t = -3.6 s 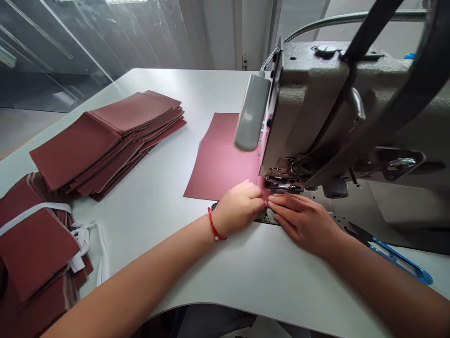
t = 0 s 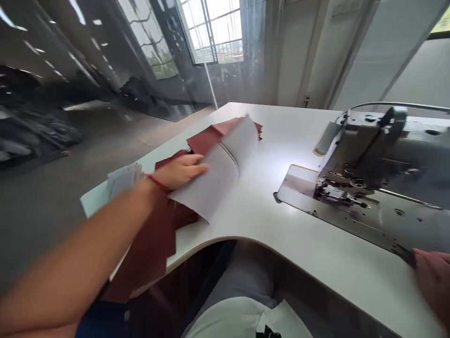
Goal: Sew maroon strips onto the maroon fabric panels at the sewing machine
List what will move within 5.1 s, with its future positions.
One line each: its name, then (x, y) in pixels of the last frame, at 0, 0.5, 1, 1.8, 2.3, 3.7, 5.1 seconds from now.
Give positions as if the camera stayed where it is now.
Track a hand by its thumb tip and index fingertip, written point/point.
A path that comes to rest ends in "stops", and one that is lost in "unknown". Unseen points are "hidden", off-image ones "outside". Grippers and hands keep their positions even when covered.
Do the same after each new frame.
maroon fabric panel: (214, 133) (214, 133) (214, 133) (245, 177) (271, 217) (279, 207) (263, 209)
long maroon strip with grey backing: hidden (142, 232) (142, 232) (142, 232) (136, 232) (297, 300) (276, 227)

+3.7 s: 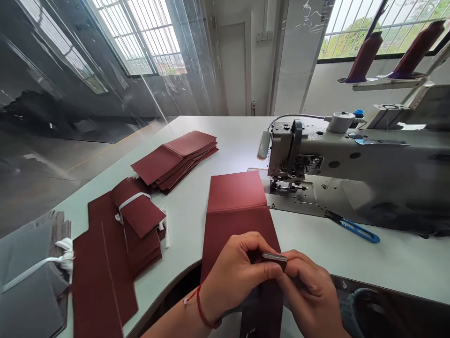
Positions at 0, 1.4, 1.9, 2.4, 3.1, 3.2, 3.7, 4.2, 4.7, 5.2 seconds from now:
long maroon strip with grey backing: (269, 296) (247, 232) (249, 240) (259, 236) (262, 240) (262, 240) (264, 240) (266, 233) stops
left hand: (284, 269)/(276, 265) (252, 179)/(252, 178) (262, 200)/(266, 192) (272, 194)/(276, 187) (273, 195)/(275, 190) (273, 194)/(275, 189) (271, 194)/(274, 192) stops
right hand: (280, 269)/(288, 293) (261, 198)/(261, 204) (267, 231)/(266, 236) (277, 230)/(272, 234) (278, 229)/(271, 234) stops

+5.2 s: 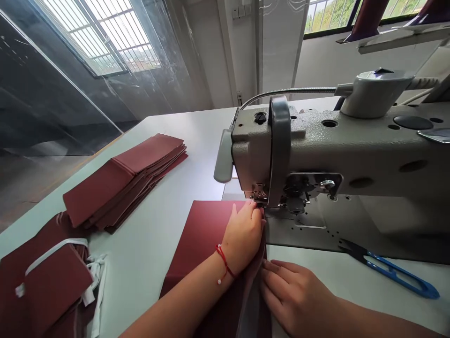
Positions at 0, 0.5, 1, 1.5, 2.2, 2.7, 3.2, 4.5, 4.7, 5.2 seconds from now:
maroon fabric panel: (210, 270) (212, 285) (215, 293) (217, 290) (221, 289) (222, 288) (218, 291) (220, 255) (220, 247) (222, 231)
long maroon strip with grey backing: (251, 291) (256, 334) outside outside (263, 328) (262, 326) (267, 322) (261, 275) (261, 265) (260, 240)
left hand: (259, 217)/(261, 219) (248, 283)/(269, 274) (258, 295)/(274, 289) (259, 294)/(274, 286) (263, 297)/(275, 284) (264, 297)/(275, 285) (267, 301)/(272, 292) (260, 260)/(260, 240) (260, 251)/(260, 232) (260, 226)/(258, 210)
right hand: (271, 288)/(264, 293) outside/(255, 320) outside/(261, 332) outside/(263, 335) outside outside (288, 330)/(267, 301) (284, 286)/(262, 266) (282, 273)/(262, 255) (272, 241)/(260, 228)

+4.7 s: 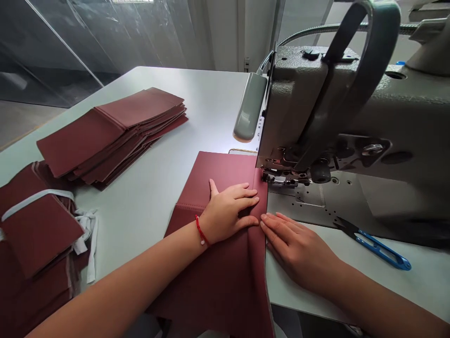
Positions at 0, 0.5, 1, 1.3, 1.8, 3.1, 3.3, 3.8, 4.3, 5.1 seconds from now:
maroon fabric panel: (218, 214) (221, 199) (222, 188) (221, 187) (225, 188) (231, 190) stops
long maroon strip with grey backing: (257, 233) (259, 211) (258, 197) (260, 196) (262, 200) (267, 200) (267, 200) (268, 200) (267, 201) (266, 204)
left hand: (259, 221)/(259, 204) (260, 199)/(259, 184) unknown
right hand: (277, 242)/(259, 225) (272, 213)/(260, 201) (272, 201)/(263, 188) (274, 234)/(260, 221) (289, 270)/(261, 256) (288, 284)/(265, 276) (285, 284)/(264, 280) (293, 279)/(268, 268) (281, 285)/(259, 271) (281, 284)/(261, 269)

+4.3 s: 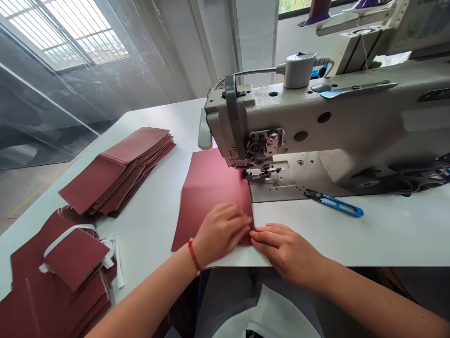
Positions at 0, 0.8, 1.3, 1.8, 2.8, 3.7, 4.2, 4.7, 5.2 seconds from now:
maroon fabric panel: (213, 190) (216, 189) (216, 188) (210, 188) (208, 170) (208, 169) (208, 171) (208, 169) (209, 163)
long maroon strip with grey backing: (244, 191) (245, 194) (246, 193) (241, 188) (239, 172) stops
left hand: (249, 227)/(254, 226) (249, 205)/(252, 210) (250, 201)/(250, 198) (249, 210)/(247, 193) (245, 185)/(239, 187) (240, 203)/(240, 208) (240, 210)/(241, 215) (238, 205)/(243, 210) (237, 193)/(242, 197)
right hand: (266, 250)/(248, 245) (266, 250)/(249, 243) (265, 251)/(249, 242) (261, 256)/(247, 244) (254, 217)/(242, 210) (256, 212)/(245, 212) (255, 215)/(244, 209) (252, 217)/(240, 210) (252, 204)/(241, 196)

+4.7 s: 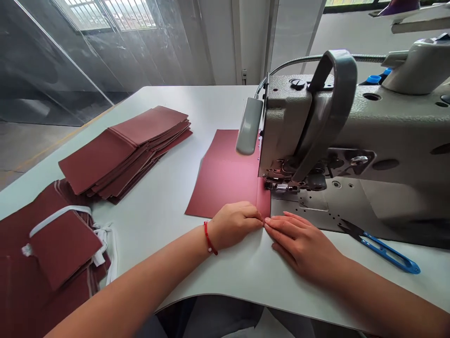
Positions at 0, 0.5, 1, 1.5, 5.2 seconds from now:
maroon fabric panel: (229, 171) (231, 164) (228, 158) (228, 157) hidden
maroon fabric panel: (124, 138) (124, 138) (124, 138) (124, 138) (91, 140)
long maroon strip with grey backing: (263, 183) (262, 183) (256, 178) (254, 169) hidden
left hand: (260, 222)/(263, 228) (259, 207)/(262, 212) (263, 195)/(266, 198) (264, 187)/(262, 191) (78, 160)/(75, 148)
right hand: (276, 241)/(260, 229) (275, 223)/(262, 211) (275, 210)/(267, 198) (274, 209)/(268, 197) unknown

